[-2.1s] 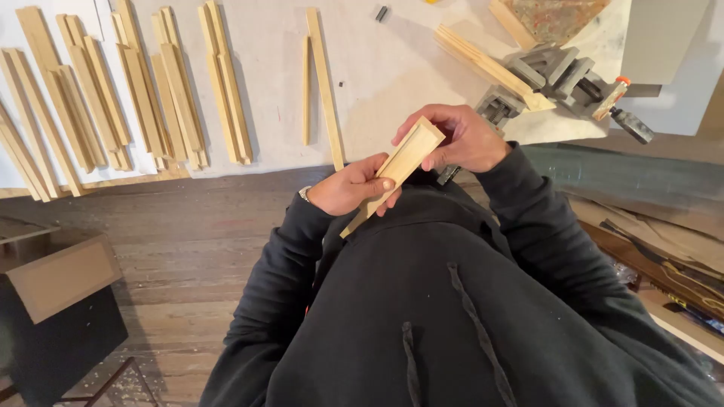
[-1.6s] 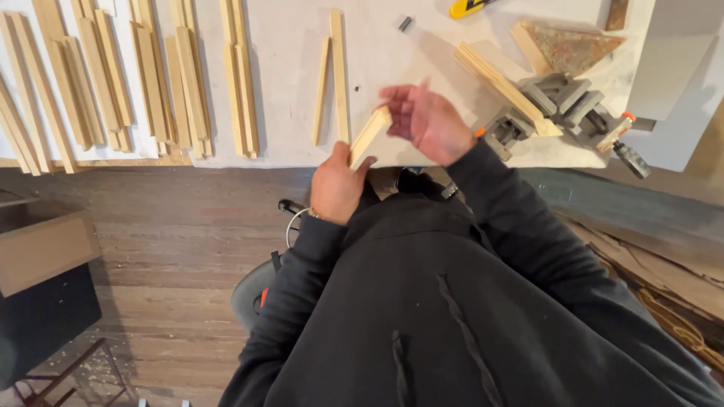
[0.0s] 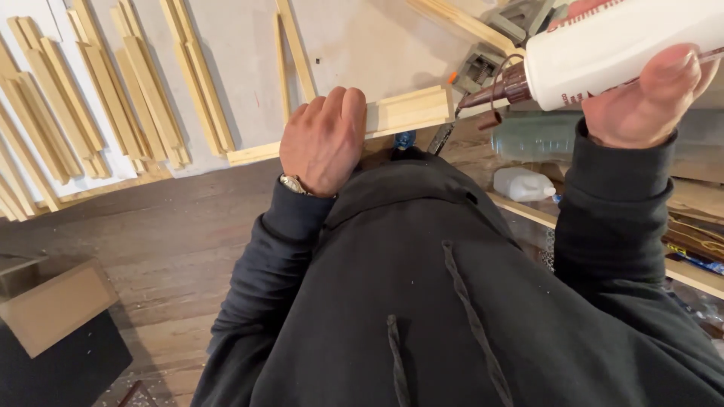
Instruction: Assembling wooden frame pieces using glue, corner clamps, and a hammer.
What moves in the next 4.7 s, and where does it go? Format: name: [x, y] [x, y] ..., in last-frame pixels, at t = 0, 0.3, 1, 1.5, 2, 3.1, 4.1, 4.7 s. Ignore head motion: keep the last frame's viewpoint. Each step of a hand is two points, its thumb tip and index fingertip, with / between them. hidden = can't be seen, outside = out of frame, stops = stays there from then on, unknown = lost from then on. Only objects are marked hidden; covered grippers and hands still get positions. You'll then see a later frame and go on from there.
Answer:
mitered wooden frame piece with narrow tail: [348, 124] [347, 128] [345, 139] stops
white glue bottle: [611, 51] [618, 65] [618, 88] [612, 79] [605, 71] [599, 77] [594, 95] [589, 101]
left hand: [353, 104]/[347, 114] [354, 108]/[348, 117] [352, 117]/[349, 120] [349, 115]/[348, 118] [350, 114]/[348, 120] [345, 117]/[346, 125] stops
right hand: [668, 64]/outside [677, 89]/[630, 17] [665, 138]/[659, 37] [668, 121]/[657, 35] [661, 113]/[650, 24] [639, 127]/[637, 30] [634, 140]/[641, 34] [624, 148]/[635, 42]

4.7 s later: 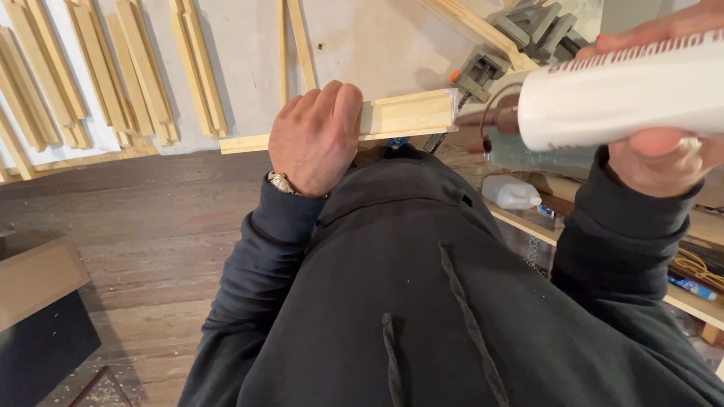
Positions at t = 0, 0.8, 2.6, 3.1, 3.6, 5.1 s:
mitered wooden frame piece with narrow tail: [346, 124] [346, 125] [214, 174] [195, 167] [221, 147] outside
white glue bottle: [611, 99] [607, 108] hidden hidden hidden outside
left hand: [350, 103]/[346, 107] [349, 104]/[346, 109] [210, 161]/[207, 158] [191, 155]/[187, 153] [219, 136]/[216, 135] outside
right hand: [644, 151]/[666, 39] [622, 168]/[647, 46] unknown

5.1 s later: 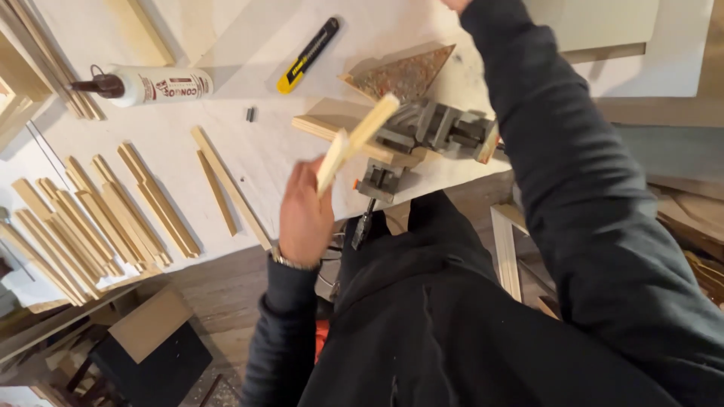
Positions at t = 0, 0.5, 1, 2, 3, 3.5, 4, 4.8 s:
mitered wooden frame piece with narrow tail: [337, 156] [300, 45] [311, 106] [331, 206] [147, 274] [222, 270] [316, 224] [316, 218]
hammer with wooden handle: hidden [579, 160] [611, 175] [521, 158] [250, 215] [241, 197] stops
left hand: [326, 179]/[329, 156] outside unknown

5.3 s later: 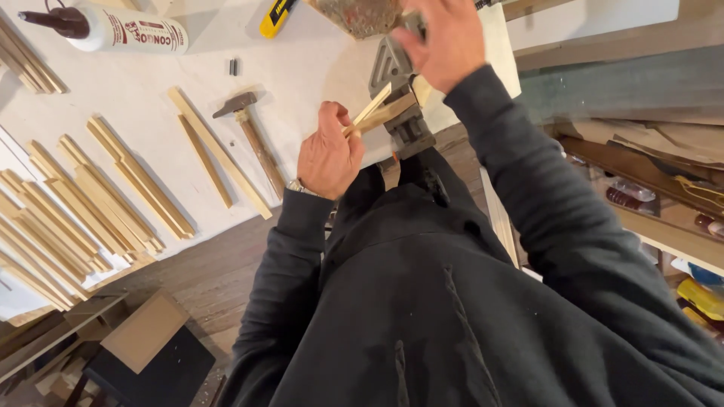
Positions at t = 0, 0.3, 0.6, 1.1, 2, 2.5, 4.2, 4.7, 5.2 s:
mitered wooden frame piece with narrow tail: [364, 115] [328, 107] [408, 63] [479, 46] stops
triangular mottled wooden block: [360, 14] [466, 13] [552, 12] [560, 70] [453, 99] [517, 88] [431, 51] [435, 54] [426, 75]
short thin wooden strip: [205, 161] [205, 161] [205, 161] [205, 161] [227, 137] [341, 94] hidden hidden [380, 115]
left hand: [358, 134]/[345, 111] [363, 111]/[372, 101] [394, 47]/[396, 45] [354, 33]/[362, 13] [238, 160]/[227, 163] [312, 120]/[321, 107] [431, 74]/[419, 13] [431, 68]/[427, 16] [387, 145]/[386, 91]

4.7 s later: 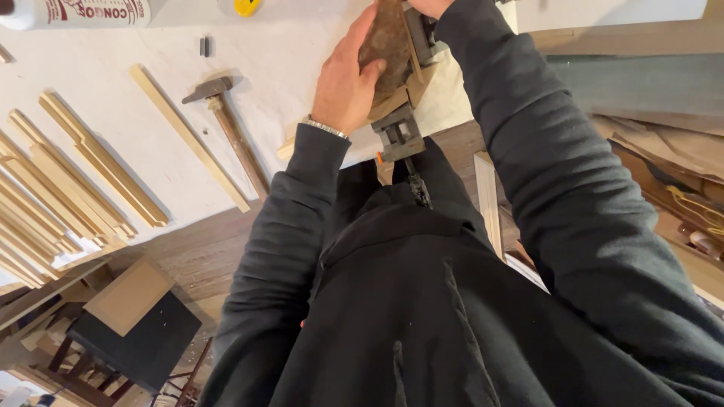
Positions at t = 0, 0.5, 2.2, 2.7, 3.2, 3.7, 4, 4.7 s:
mitered wooden frame piece: [382, 110] [382, 110] [347, 114] [360, 114] [392, 103] [434, 84] stops
triangular mottled wooden block: [387, 47] [371, 74] [390, 62] [390, 62] [390, 62] [404, 33] [418, 30] [414, 34]
gray metal corner clamp: [405, 102] [405, 102] [405, 102] [405, 102] [405, 102] [405, 102] [418, 135] [405, 129]
left hand: [380, 65]/[370, 5] [330, 148]/[326, 90] [285, 144]/[282, 132] [292, 142]/[289, 132] [335, 143]/[333, 116] [421, 68]/[381, 11] [430, 60]/[403, 6] [429, 63]/[397, 7]

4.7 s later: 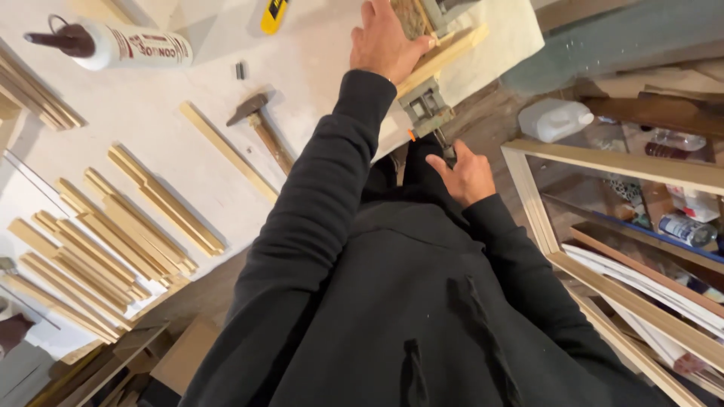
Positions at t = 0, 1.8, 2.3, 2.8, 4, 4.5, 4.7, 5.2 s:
mitered wooden frame piece with narrow tail: [425, 18] hidden hidden outside outside outside outside outside
triangular mottled wooden block: [409, 19] [446, 16] [446, 16] [446, 16] [446, 16] [446, 16] [446, 16] hidden
gray metal corner clamp: [428, 77] [469, 2] outside outside outside outside [482, 0] outside
right hand: [435, 153]/[458, 153] outside outside outside outside outside outside outside

